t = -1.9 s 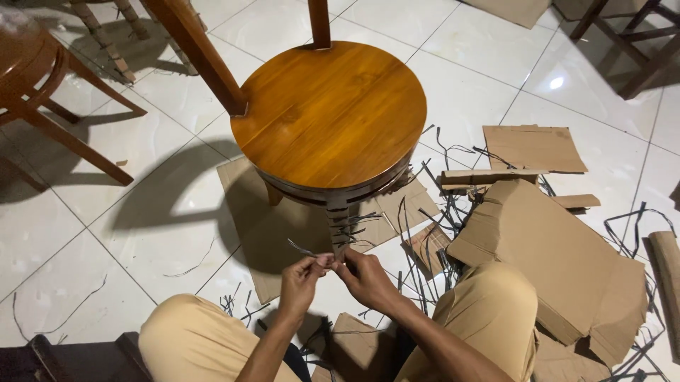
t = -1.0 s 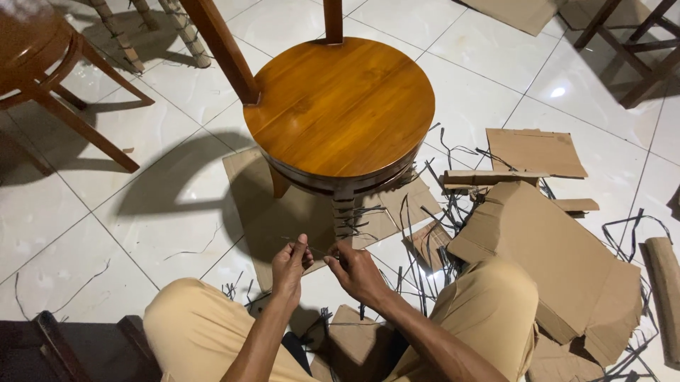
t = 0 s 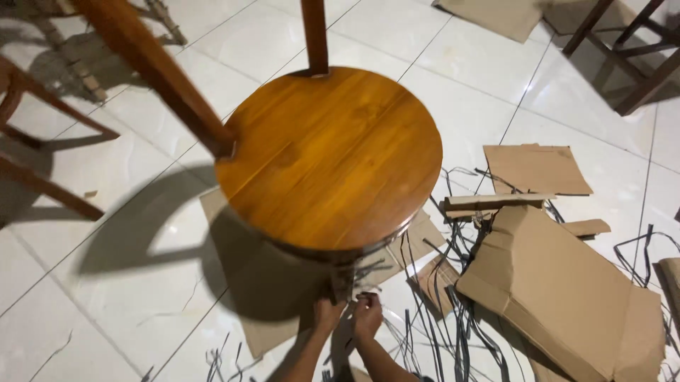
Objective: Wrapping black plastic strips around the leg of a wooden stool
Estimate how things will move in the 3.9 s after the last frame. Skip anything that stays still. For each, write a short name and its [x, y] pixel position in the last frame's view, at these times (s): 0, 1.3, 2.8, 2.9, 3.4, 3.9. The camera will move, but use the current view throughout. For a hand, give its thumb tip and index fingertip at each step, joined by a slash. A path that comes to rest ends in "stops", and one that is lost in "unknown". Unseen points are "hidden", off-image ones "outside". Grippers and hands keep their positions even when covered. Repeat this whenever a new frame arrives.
left hand: [347, 297]/[332, 305] [323, 272]/[322, 273] [319, 296]/[322, 303] [319, 295]/[319, 303] [326, 277]/[319, 275] [325, 290]/[321, 278]
right hand: [365, 296]/[364, 292] [336, 295]/[332, 281] [360, 305]/[354, 297] [373, 294]/[368, 290] [349, 295]/[339, 287] [347, 290]/[351, 290]

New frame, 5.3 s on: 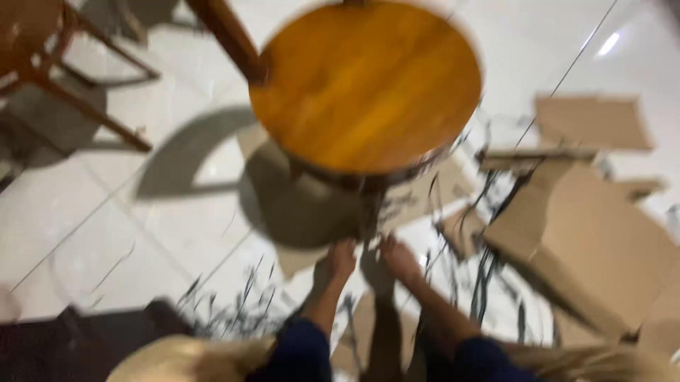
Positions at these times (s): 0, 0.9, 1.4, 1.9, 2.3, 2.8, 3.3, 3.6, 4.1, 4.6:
left hand: [349, 254]/[349, 246] [344, 244]/[350, 247] [349, 248]/[352, 246] [359, 253]/[359, 249] [363, 250]/[361, 252] [359, 245]/[363, 238] [364, 241]/[363, 245] [368, 236]/[364, 240] [370, 230]/[365, 234] [361, 234]/[358, 240]
right hand: [385, 253]/[382, 243] [376, 245]/[371, 243] [368, 240]/[365, 238] [365, 242]/[365, 239] [367, 249]/[362, 243] [368, 246]/[367, 246] [372, 244]/[369, 244] [369, 242]/[367, 242] [364, 241]/[359, 237] [370, 233]/[367, 232]

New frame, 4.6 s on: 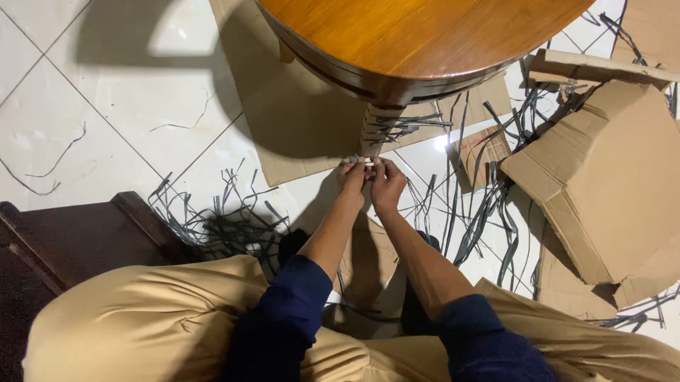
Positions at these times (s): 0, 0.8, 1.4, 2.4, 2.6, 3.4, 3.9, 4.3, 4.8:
left hand: [363, 157]/[358, 163] [349, 167]/[348, 169] [374, 164]/[375, 172] [375, 161]/[373, 165] [376, 162]/[374, 167] [372, 161]/[370, 165] [374, 165]/[362, 167] [374, 162]/[370, 165] [376, 164]/[372, 166]
right hand: [378, 161]/[373, 160] [399, 153]/[396, 151] [392, 152]/[386, 146] [386, 161]/[383, 165] [387, 157]/[384, 162] [383, 154]/[381, 157] [388, 158]/[386, 162] [386, 162]/[380, 168] [382, 167]/[386, 166]

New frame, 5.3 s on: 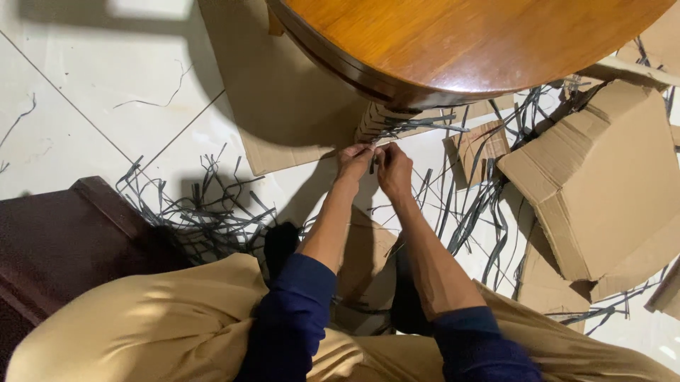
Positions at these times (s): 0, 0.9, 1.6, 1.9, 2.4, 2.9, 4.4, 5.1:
black plastic strip: [375, 157] [375, 150] [374, 148] [375, 148] [373, 148] [374, 148] [378, 158] [394, 157]
left hand: [373, 147]/[372, 148] [373, 145]/[370, 147] [373, 145]/[369, 149] [370, 145]/[367, 146] [368, 146]/[366, 145] [367, 145]/[366, 146] [373, 149]/[371, 153] [332, 135]/[325, 137]
right hand: [377, 149]/[378, 156] [379, 146]/[378, 144] [378, 145]/[377, 143] [373, 153]/[373, 143] [379, 152]/[375, 147] [381, 144]/[375, 146] [389, 152]/[382, 156] [441, 138]/[452, 135]

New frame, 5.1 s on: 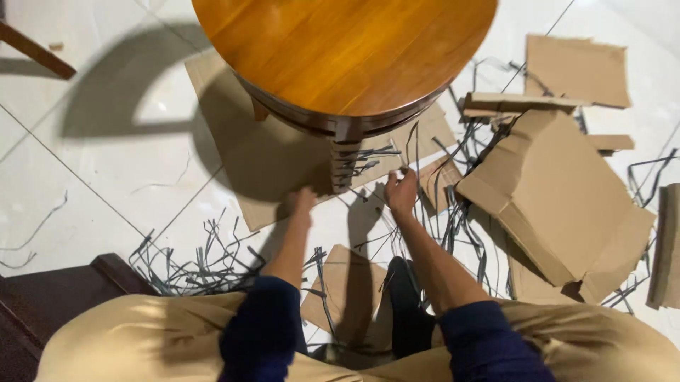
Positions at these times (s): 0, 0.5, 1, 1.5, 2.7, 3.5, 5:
round-seat wooden chair: [345, 45] outside [367, 4] outside [332, 3] [298, 8] outside
flat cardboard sheet: [303, 138] [303, 138] [304, 125] [305, 101] [307, 126] [291, 112] [311, 115]
left hand: [308, 186]/[303, 189] outside outside outside unknown
right hand: [393, 170]/[402, 166] [472, 56]/[478, 64] [444, 64]/[479, 65] outside [383, 53]/[421, 33] [378, 12]/outside [355, 37]/[382, 8]

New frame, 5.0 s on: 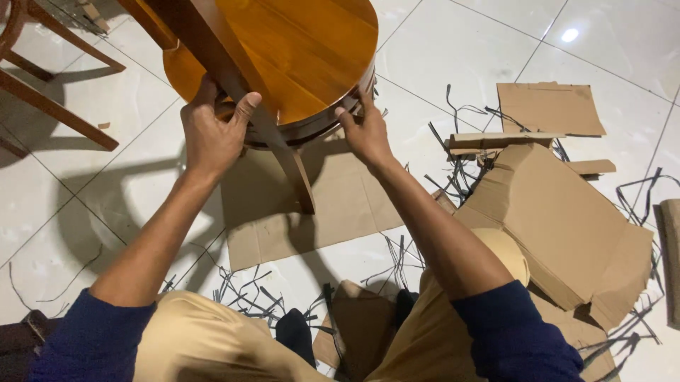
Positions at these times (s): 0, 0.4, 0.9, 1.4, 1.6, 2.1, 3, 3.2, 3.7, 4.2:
round-seat wooden chair: [276, 51] [297, 68] stops
large folded cardboard piece: [552, 225] [552, 225] [552, 225] [552, 225] [552, 225] [558, 222] [630, 206] [581, 219] [552, 231] [577, 216]
left hand: [263, 93]/[236, 96] [263, 151]/[240, 138] [362, 225]/[361, 204] [358, 246]/[371, 237] [361, 242]/[360, 231] [354, 246]/[353, 237] [360, 245]/[361, 236] [357, 247]/[359, 238] [361, 252]/[360, 244] [305, 137]/[253, 141]
right hand: [337, 112]/[357, 89] [326, 244]/[321, 218] [360, 260]/[356, 242] [399, 266]/[393, 255] [456, 259]/[452, 250] [555, 271]/[541, 268] [630, 253]/[616, 246] [586, 265]/[570, 260] [531, 271]/[522, 269] [464, 203]/[460, 205]

